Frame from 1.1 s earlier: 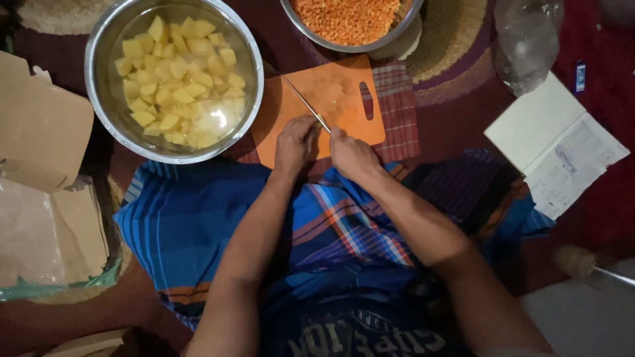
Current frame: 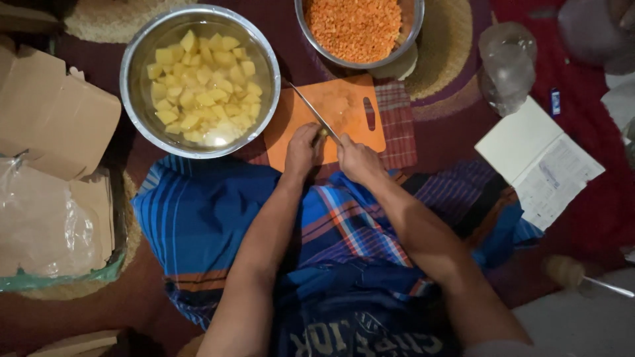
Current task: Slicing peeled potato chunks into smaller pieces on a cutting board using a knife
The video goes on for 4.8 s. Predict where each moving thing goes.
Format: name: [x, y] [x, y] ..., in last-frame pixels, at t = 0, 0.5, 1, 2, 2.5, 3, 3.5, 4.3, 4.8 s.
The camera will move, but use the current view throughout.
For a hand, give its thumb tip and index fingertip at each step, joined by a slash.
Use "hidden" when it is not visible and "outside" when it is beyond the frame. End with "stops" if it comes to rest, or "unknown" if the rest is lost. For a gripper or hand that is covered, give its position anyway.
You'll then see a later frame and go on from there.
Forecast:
kitchen knife: [319, 119] [320, 123] [320, 123] [317, 120] [319, 119] [319, 126] [316, 124] [315, 124] [321, 134]

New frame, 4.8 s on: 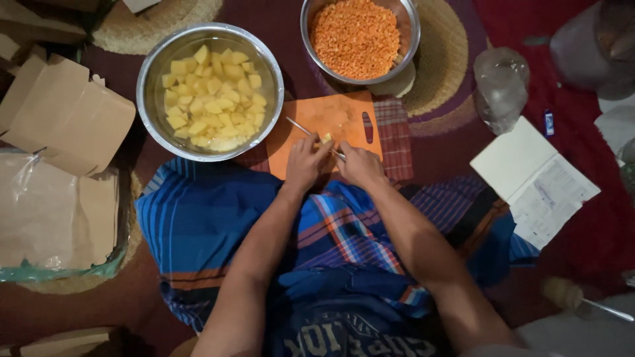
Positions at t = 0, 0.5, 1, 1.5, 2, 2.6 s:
kitchen knife: [323, 145] [372, 161] [391, 138] [394, 142] stops
left hand: [332, 152]/[332, 143] [320, 151]/[316, 131] [319, 145]/[325, 128] [323, 147]/[327, 129] [325, 144]/[324, 129] [331, 141]/[330, 125]
right hand: [336, 159]/[343, 154] [397, 177]/[392, 164] [409, 162]/[406, 148] [414, 165]/[409, 150] stops

